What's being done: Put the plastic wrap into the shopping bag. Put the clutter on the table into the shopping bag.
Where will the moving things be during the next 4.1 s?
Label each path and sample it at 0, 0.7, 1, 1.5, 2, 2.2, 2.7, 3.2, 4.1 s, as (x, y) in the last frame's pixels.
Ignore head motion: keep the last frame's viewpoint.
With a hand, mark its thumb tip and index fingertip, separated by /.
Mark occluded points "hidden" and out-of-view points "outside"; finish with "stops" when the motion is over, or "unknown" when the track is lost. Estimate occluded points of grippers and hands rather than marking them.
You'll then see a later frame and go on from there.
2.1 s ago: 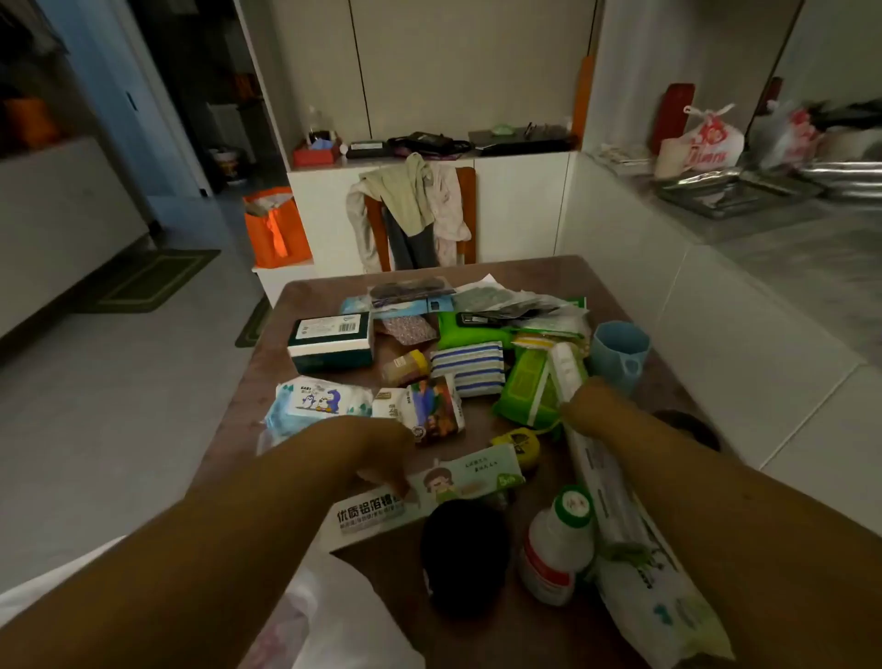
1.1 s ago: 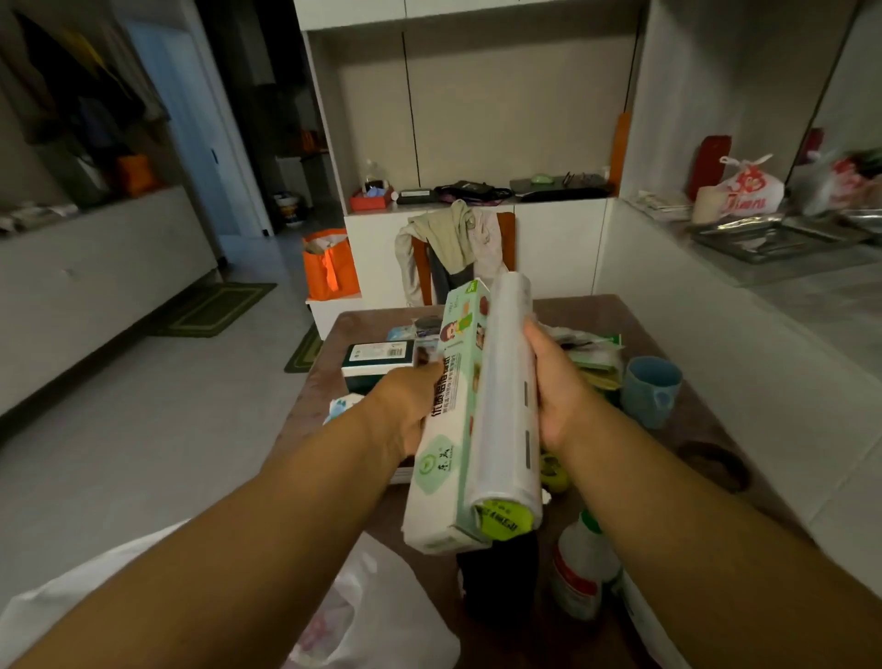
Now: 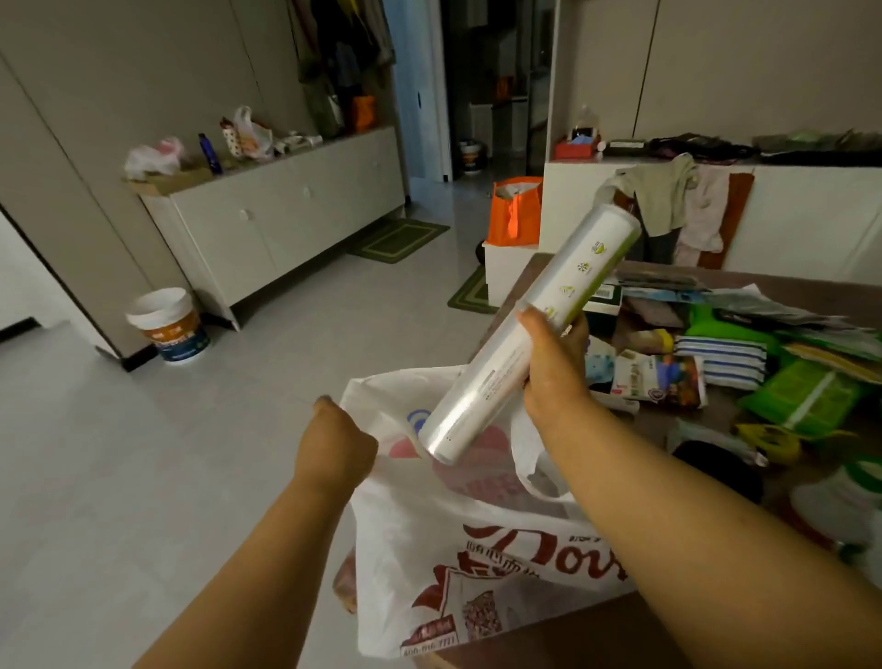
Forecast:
green and white wrap box: (584, 294) (567, 333) (463, 364) hidden hidden hidden hidden hidden hidden
plastic wrap roll: (531, 335) (536, 382) (457, 404) hidden hidden hidden hidden hidden hidden
white Dove shopping bag: (469, 531) (478, 538) (503, 518) (511, 519) (543, 465) (543, 465) hidden hidden hidden
light blue flat packet: (659, 292) (659, 292) (659, 292) (659, 292) (659, 292) (659, 292) (659, 292) (639, 281) (656, 289)
left hand: (368, 441)/(335, 411) (441, 395)/(456, 425) (344, 325)/(389, 341) (448, 318)/(438, 327) (670, 219)/(629, 248) (691, 219)/(654, 255) (653, 237)/(662, 266) (639, 261)/(649, 286) (640, 271)/(653, 288)
right hand: (512, 305)/(559, 301) (506, 381)/(570, 325) (473, 456)/(484, 357) (518, 439)/(499, 432) (658, 305)/(654, 309) (703, 290)/(706, 294) (692, 292)/(693, 295) (675, 307)/(674, 299) (678, 295)/(678, 293)

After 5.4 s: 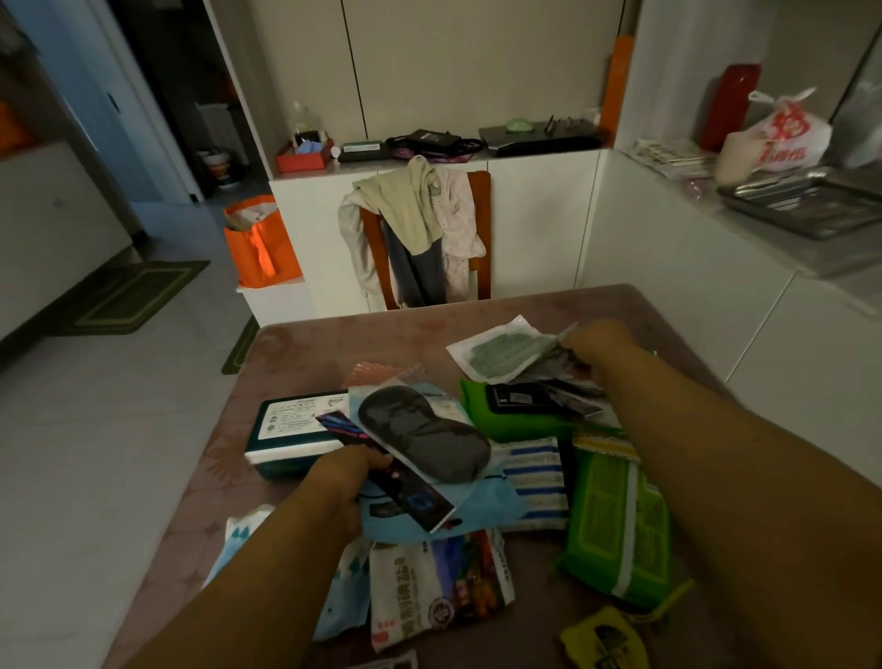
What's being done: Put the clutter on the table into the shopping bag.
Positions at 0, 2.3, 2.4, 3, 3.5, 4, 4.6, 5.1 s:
light blue flat packet: (448, 490) (478, 538) (480, 538) (419, 566) (408, 576) (418, 578) (428, 580) (422, 567)
black packet with pink and blue stripes: (386, 472) (404, 484) (400, 483) (372, 465) (348, 449) (346, 446) (350, 449) (348, 435)
packaged dark eye mask: (423, 433) (455, 432) (455, 432) hidden hidden hidden hidden hidden
bunch of white and green flat packets: (579, 379) (601, 387) (598, 386) (449, 453) (450, 465) (412, 456) (421, 464) (458, 555)
packaged green floral mat: (502, 352) (502, 352) (502, 352) (502, 352) (497, 339) (503, 467) (533, 495) (458, 456)
left hand: (393, 468)/(395, 466) (436, 477)/(412, 482) (437, 477)/(414, 482) (365, 427)/(416, 437) (435, 474)/(425, 471) (381, 426)/(424, 440) (422, 468)/(421, 471) (356, 433)/(405, 442)
right hand: (559, 346)/(561, 350) (608, 383)/(650, 369) (607, 371)/(647, 365) (484, 439)/(494, 430) (523, 343)/(514, 353) (444, 531)/(430, 550) (492, 438)/(533, 436) (455, 385)/(487, 367)

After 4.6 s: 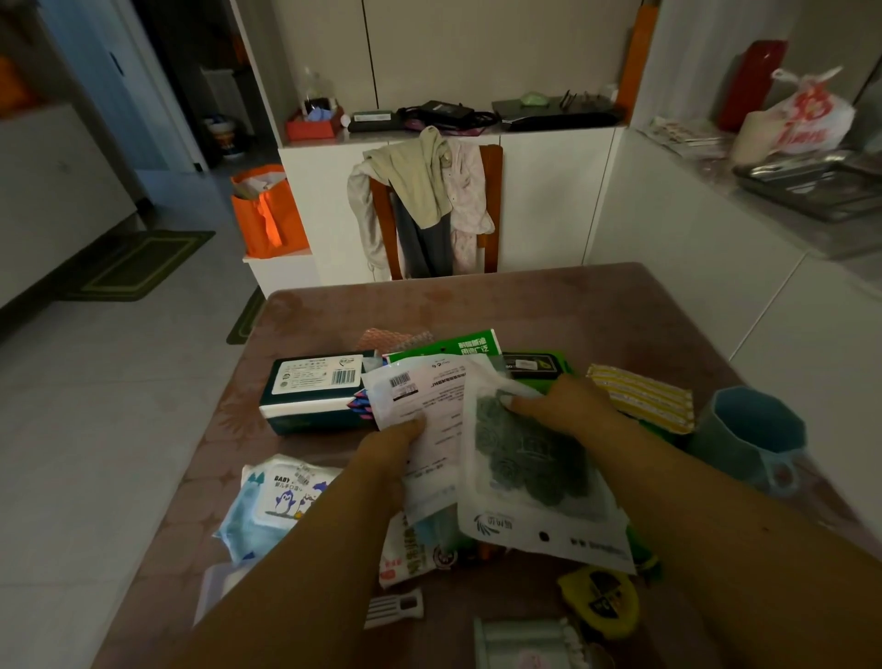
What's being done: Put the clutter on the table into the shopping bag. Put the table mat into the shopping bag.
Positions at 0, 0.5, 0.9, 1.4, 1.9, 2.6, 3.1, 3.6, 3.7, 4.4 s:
light blue flat packet: (434, 528) (428, 517) (435, 511) (357, 579) outside outside hidden hidden hidden hidden
black packet with pink and blue stripes: (361, 404) (360, 390) (359, 377) (327, 393) (51, 423) hidden hidden hidden hidden hidden
bunch of white and green flat packets: (430, 421) (464, 504) (496, 497) (492, 572) outside outside outside hidden hidden hidden
packaged green floral mat: (535, 458) (463, 418) (458, 397) (453, 422) (298, 483) outside outside outside outside hidden
left hand: (430, 425)/(429, 429) (367, 390)/(414, 401) (442, 419)/(428, 400) (428, 445)/(442, 437) outside/(88, 618) outside unknown
right hand: (499, 400)/(538, 402) (464, 348)/(496, 333) (469, 382)/(483, 379) (479, 409)/(461, 408) (351, 492)/(331, 460) outside outside outside outside (462, 376)/(461, 401)

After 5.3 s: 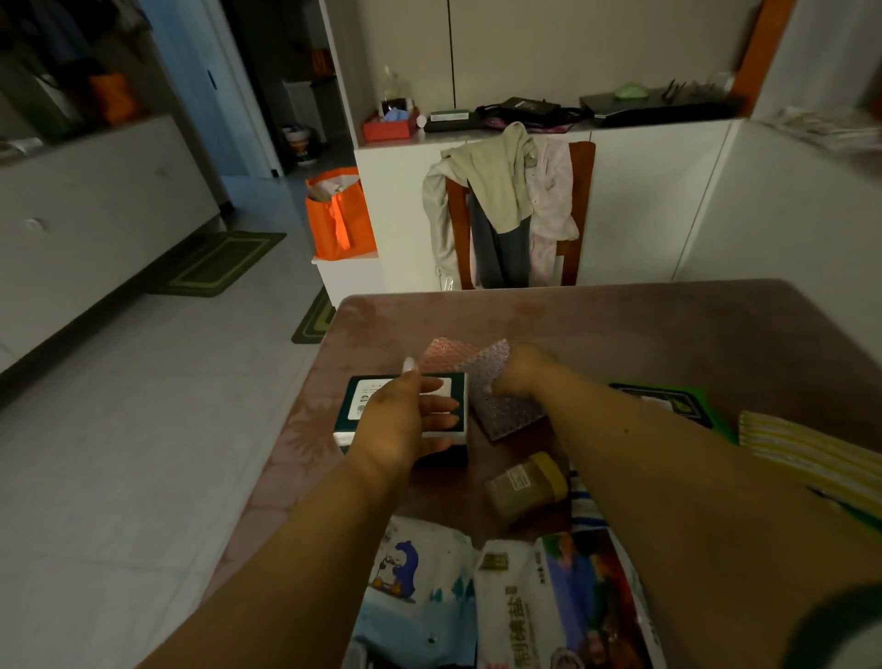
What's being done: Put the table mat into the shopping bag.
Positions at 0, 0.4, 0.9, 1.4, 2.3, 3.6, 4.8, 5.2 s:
purple scouring pad: (499, 393) (494, 367) (510, 344) (634, 448) (591, 518) (630, 623) (585, 617) (605, 612)
pink scouring pad: (448, 355) (448, 355) (516, 288) (659, 389) hidden hidden hidden hidden
yellow striped scouring pad: (813, 455) (813, 455) (813, 455) (782, 457) (822, 458) (627, 566) (574, 567) (595, 560)
blue striped scouring pad: (587, 503) (587, 503) (587, 503) (587, 503) (587, 503) (546, 433) (485, 467) (500, 483)
orange scouring pad: hidden hidden hidden hidden hidden (716, 581) (615, 486) (583, 477)
brown glittery scouring pad: hidden hidden hidden hidden hidden outside outside (834, 467)
left hand: (410, 360)/(445, 382) (412, 360)/(445, 380) (449, 347)/(463, 370) (613, 378)/(619, 403) (555, 452)/(584, 484) (541, 417)/(588, 446) (511, 440)/(545, 469) (575, 454)/(571, 461)
right hand: (483, 389)/(494, 361) (485, 351)/(496, 333) (512, 326)/(514, 328) (746, 447)/(759, 424) (771, 444)/(772, 448) (621, 453)/(613, 461) (630, 453)/(640, 465) (743, 407)/(748, 425)

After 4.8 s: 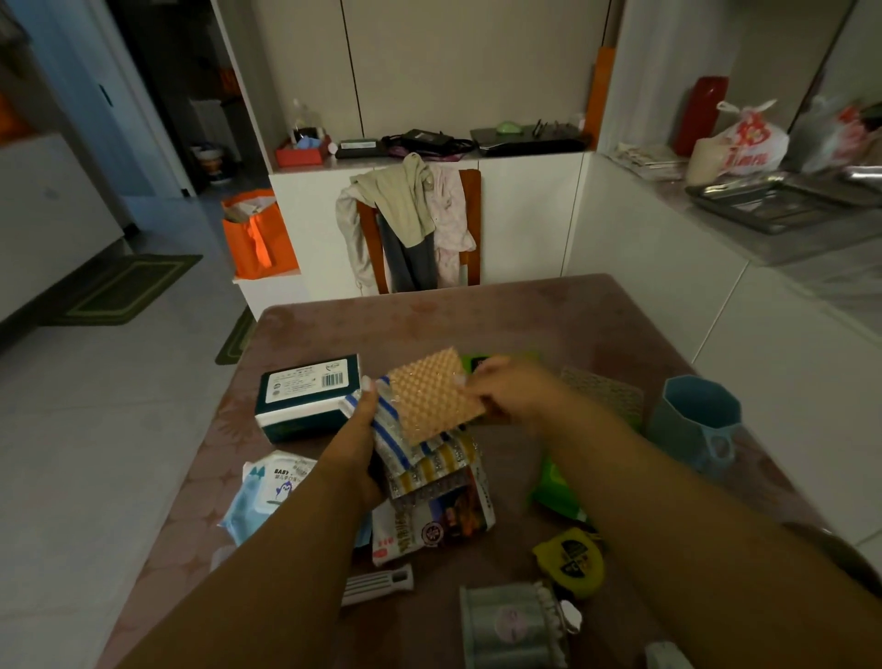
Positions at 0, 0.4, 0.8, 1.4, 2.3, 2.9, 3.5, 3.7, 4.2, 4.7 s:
purple scouring pad: (434, 490) (450, 488) (461, 479) (443, 495) outside outside hidden hidden hidden hidden
yellow striped scouring pad: (433, 466) (450, 461) (463, 451) (450, 467) outside outside outside hidden hidden hidden
blue striped scouring pad: (389, 430) (404, 440) (418, 435) (413, 438) outside outside hidden hidden hidden hidden
orange scouring pad: (434, 395) (430, 403) (441, 396) (407, 397) outside outside hidden hidden hidden hidden
brown glittery scouring pad: (604, 395) (585, 383) (572, 374) (469, 386) outside outside outside hidden hidden hidden
left hand: (383, 386)/(411, 405) (426, 390)/(434, 402) (433, 384)/(445, 394) (398, 343)/(445, 374) outside outside unknown
right hand: (452, 380)/(462, 389) (547, 356)/(554, 369) (566, 377)/(593, 360) (436, 342)/(438, 362) outside outside unknown

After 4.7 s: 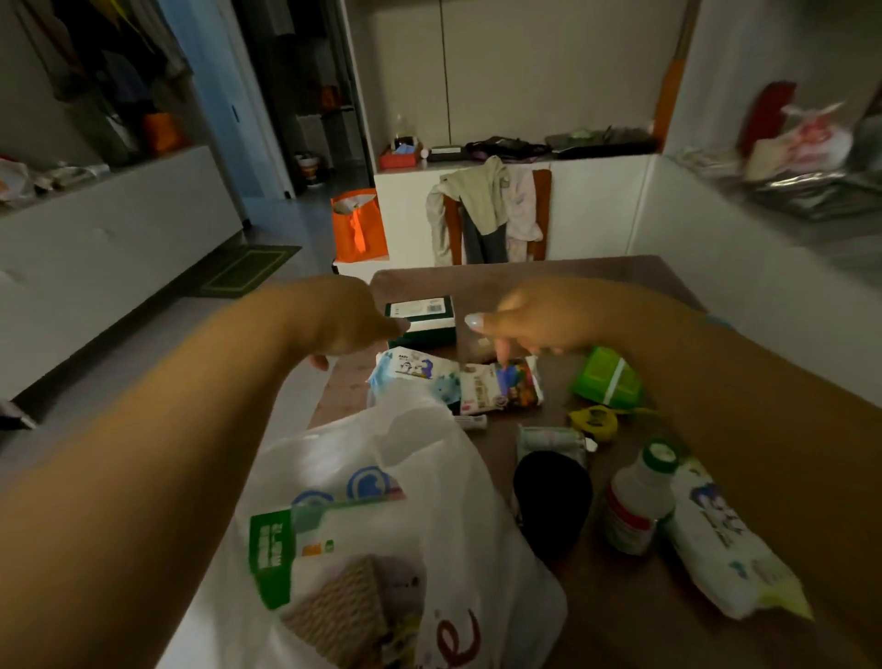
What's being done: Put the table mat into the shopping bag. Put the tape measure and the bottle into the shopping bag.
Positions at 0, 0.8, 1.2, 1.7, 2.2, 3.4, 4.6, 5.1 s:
yellow tape measure: (594, 422) (592, 420) (578, 431) (584, 395) (565, 278) (451, 478) (485, 481) (485, 481)
clear cotton swab container: (553, 443) (553, 443) (556, 446) (551, 433) (509, 335) (373, 526) (375, 491) (375, 491)
small jar with yellow lid: (485, 348) (485, 348) (485, 348) (485, 348) (485, 348) (485, 348) (477, 348) (450, 296)
left hand: (406, 321)/(378, 333) (562, 403)/(540, 402) (572, 422)/(562, 438) (571, 391)/(560, 419) (534, 297)/(524, 323) (414, 518)/(382, 501) (423, 303)/(420, 344) (402, 315)/(405, 351)
right hand: (464, 315)/(501, 360) (600, 435)/(589, 396) (585, 461)/(559, 412) (581, 421)/(563, 396) (552, 279)/(541, 276) (452, 488)/(478, 483) (466, 353)/(477, 342) (436, 289)/(451, 289)

